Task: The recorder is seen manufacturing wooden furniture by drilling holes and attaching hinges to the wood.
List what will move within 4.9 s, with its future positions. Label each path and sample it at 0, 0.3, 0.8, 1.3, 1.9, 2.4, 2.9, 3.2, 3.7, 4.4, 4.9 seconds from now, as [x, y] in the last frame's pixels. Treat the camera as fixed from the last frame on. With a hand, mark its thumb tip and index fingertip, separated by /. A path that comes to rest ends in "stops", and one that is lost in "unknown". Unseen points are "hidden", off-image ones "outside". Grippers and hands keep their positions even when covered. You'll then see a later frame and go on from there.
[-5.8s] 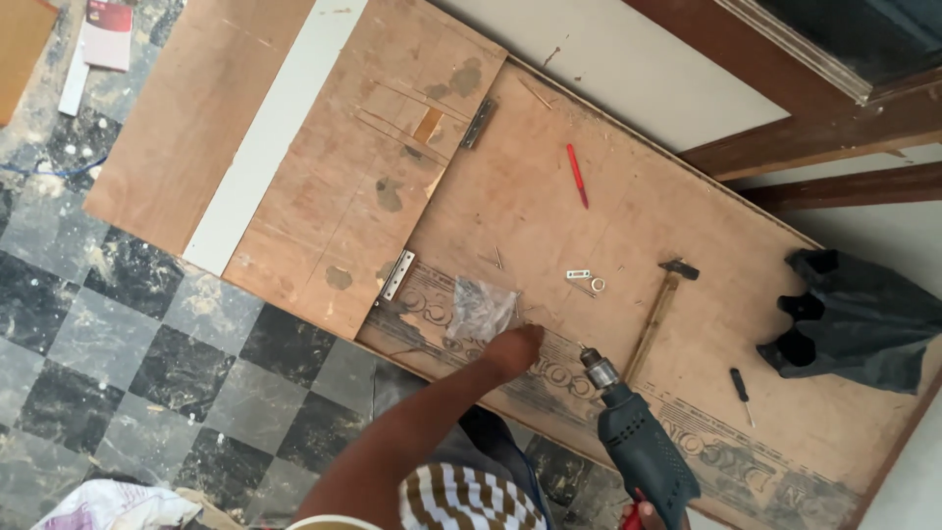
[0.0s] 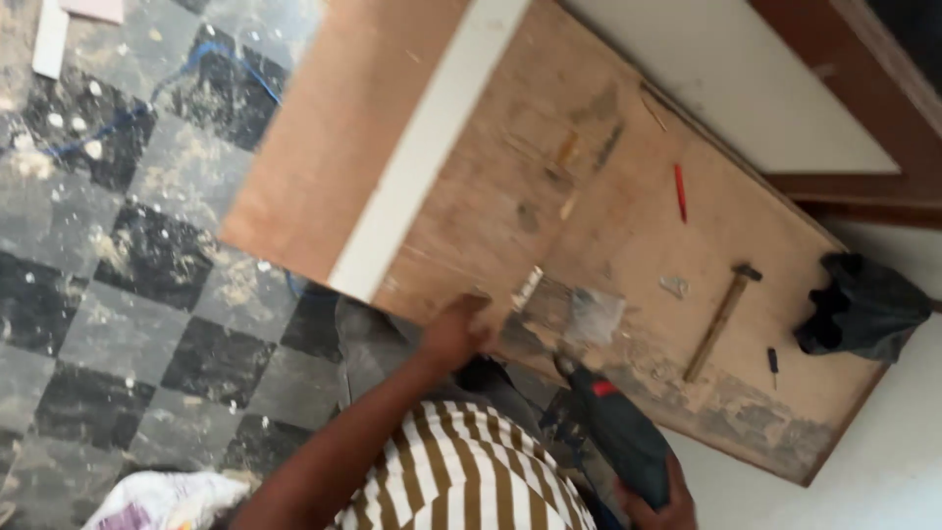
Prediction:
dark green electric drill: [621, 434] [637, 371] [643, 325] [640, 321] [641, 323] [633, 326] [680, 352] [691, 381] [681, 394] [666, 392] [660, 393]
left hand: [488, 328]/[481, 298] [561, 336]/[548, 284] [577, 346]/[556, 288] [580, 350]/[561, 292] [573, 346]/[564, 296] [579, 354]/[563, 297] [556, 277]/[555, 261] [553, 262]/[548, 262] [538, 274]/[536, 271] [559, 315]/[562, 314] [548, 316]/[555, 320]
right hand: [624, 519]/[638, 475] [645, 422]/[652, 386] [659, 367]/[664, 317] [658, 364]/[664, 311] [661, 363]/[673, 306] [655, 369]/[658, 315] [689, 399]/[697, 368] [695, 431]/[704, 402] [684, 440]/[692, 413] [677, 449]/[681, 410] [675, 453]/[678, 410]

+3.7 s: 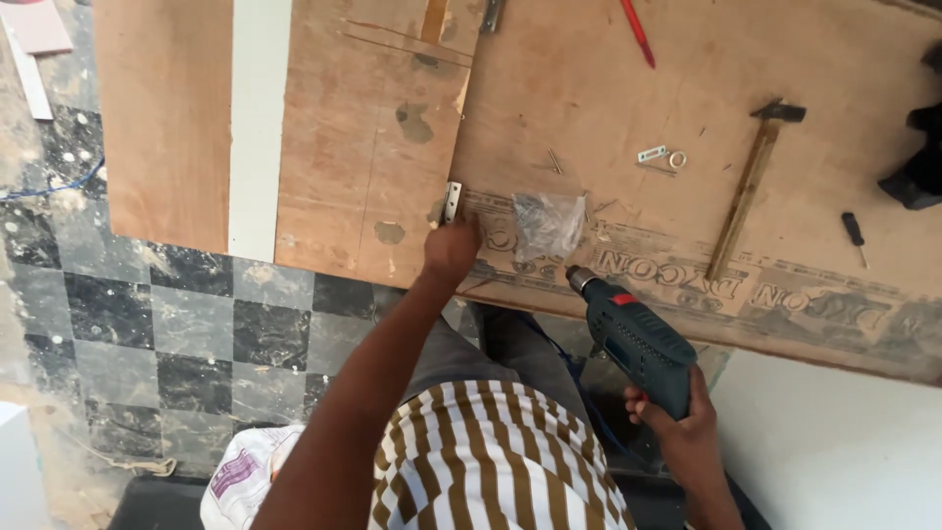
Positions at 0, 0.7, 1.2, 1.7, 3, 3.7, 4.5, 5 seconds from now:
dark green electric drill: [639, 342] [595, 342] [583, 344] [568, 345] [475, 298] [457, 291] [466, 287] [464, 287]
left hand: [473, 229]/[473, 226] [474, 269]/[484, 267] [457, 272]/[472, 276] [475, 259]/[489, 268] [474, 292]/[446, 234] [469, 288]/[453, 233] [470, 291]/[454, 235] [475, 290]/[461, 239]
right hand: [643, 402]/[659, 365] [611, 415]/[621, 362] [604, 420]/[612, 363] [589, 412]/[598, 357] [503, 348]/[500, 277] [494, 342]/[473, 263] [504, 338]/[484, 258] [497, 335]/[481, 256]

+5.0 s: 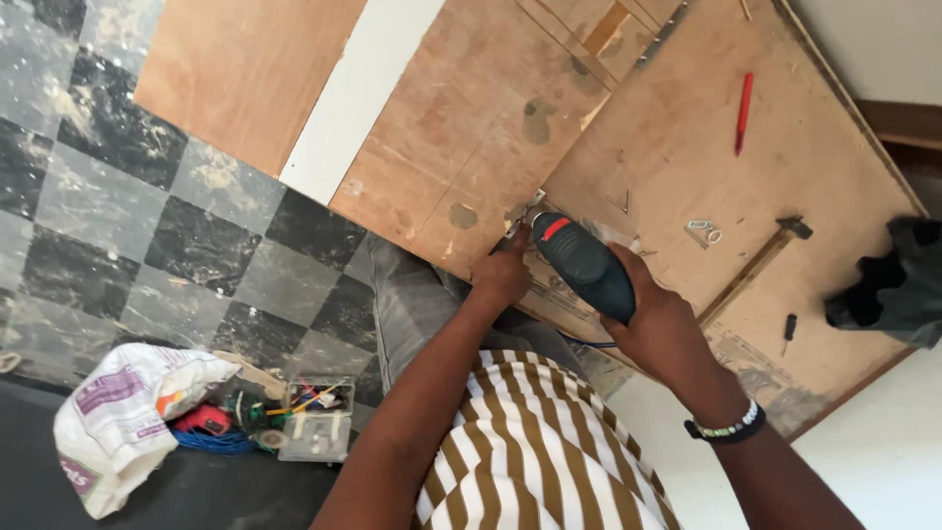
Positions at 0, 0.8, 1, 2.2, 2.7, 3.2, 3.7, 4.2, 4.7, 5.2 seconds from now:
dark green electric drill: [583, 265] [581, 262] [592, 254] [708, 396] [705, 414] [737, 361] [760, 266] [771, 161] [769, 141] [769, 130]
left hand: [521, 271]/[523, 218] [519, 278]/[522, 224] [520, 280]/[523, 220] [628, 272]/[625, 266] [639, 239]/[641, 235] [646, 234]/[642, 233] [631, 158]/[632, 167] [669, 63]/[674, 62] [664, 51]/[673, 60] [666, 59]/[677, 67]
right hand: [602, 319]/[616, 241] [621, 310]/[602, 237] [619, 304]/[616, 226] [711, 442]/[735, 402] [710, 464]/[731, 426] [745, 415]/[756, 373] [755, 322]/[774, 288] [754, 215]/[778, 184] [755, 198]/[773, 167] [754, 186]/[773, 154]

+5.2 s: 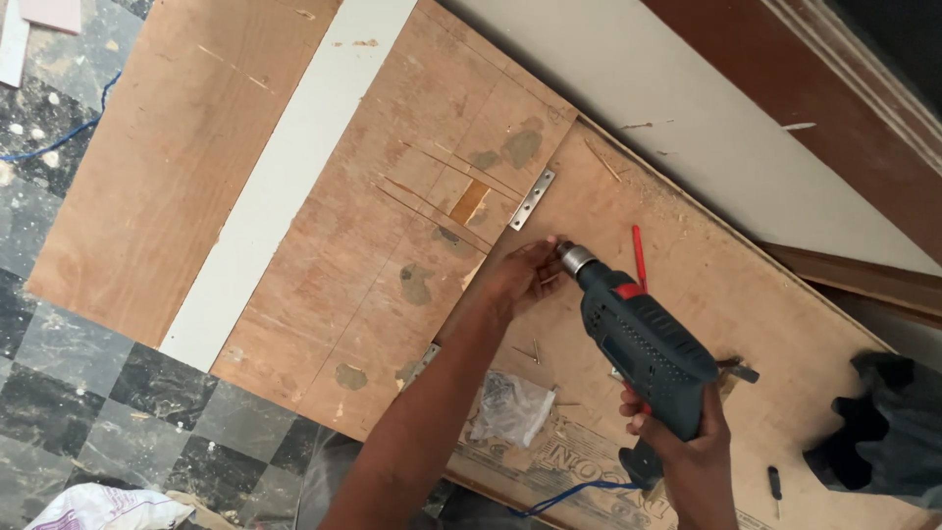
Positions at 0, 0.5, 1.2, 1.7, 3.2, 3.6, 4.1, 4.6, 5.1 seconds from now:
dark green electric drill: [646, 343] [654, 308] [599, 247] [600, 241] [583, 199] [582, 203] [684, 335] outside outside
left hand: [550, 238]/[564, 242] [566, 274]/[532, 213] [564, 279]/[528, 209] [567, 280]/[532, 207] [564, 280]/[530, 209] [562, 285]/[528, 211] [546, 291]/[520, 218] [525, 365]/[532, 357] [562, 388]/[560, 388]
right hand: [635, 417]/[657, 369] [644, 383]/[672, 333] [600, 314]/[623, 244] [606, 305]/[629, 234] [608, 262]/[635, 171] [607, 263]/[629, 174] [691, 413]/[764, 344] outside outside

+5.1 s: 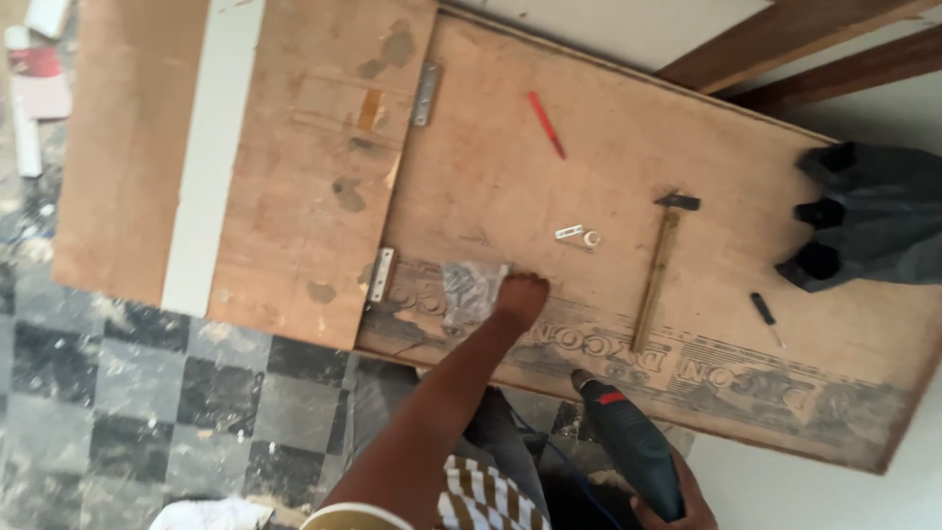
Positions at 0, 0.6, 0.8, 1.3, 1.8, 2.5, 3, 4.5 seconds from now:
dark green electric drill: [630, 445] [620, 401] [612, 399] [635, 422] [619, 435] [452, 376] [430, 378] [373, 381]
left hand: [539, 290]/[538, 291] [500, 327]/[502, 318] [502, 333]/[501, 327] [507, 336]/[511, 324] [507, 335]/[507, 326] [383, 312]/[401, 311] [379, 308]/[398, 307] [369, 307]/[384, 303]
right hand: [641, 498]/[664, 443] [639, 459]/[667, 403] [633, 458]/[657, 396] [645, 487]/[676, 428] [633, 494]/[662, 437] [470, 435]/[482, 381] [449, 434]/[464, 371] [418, 436]/[381, 368]

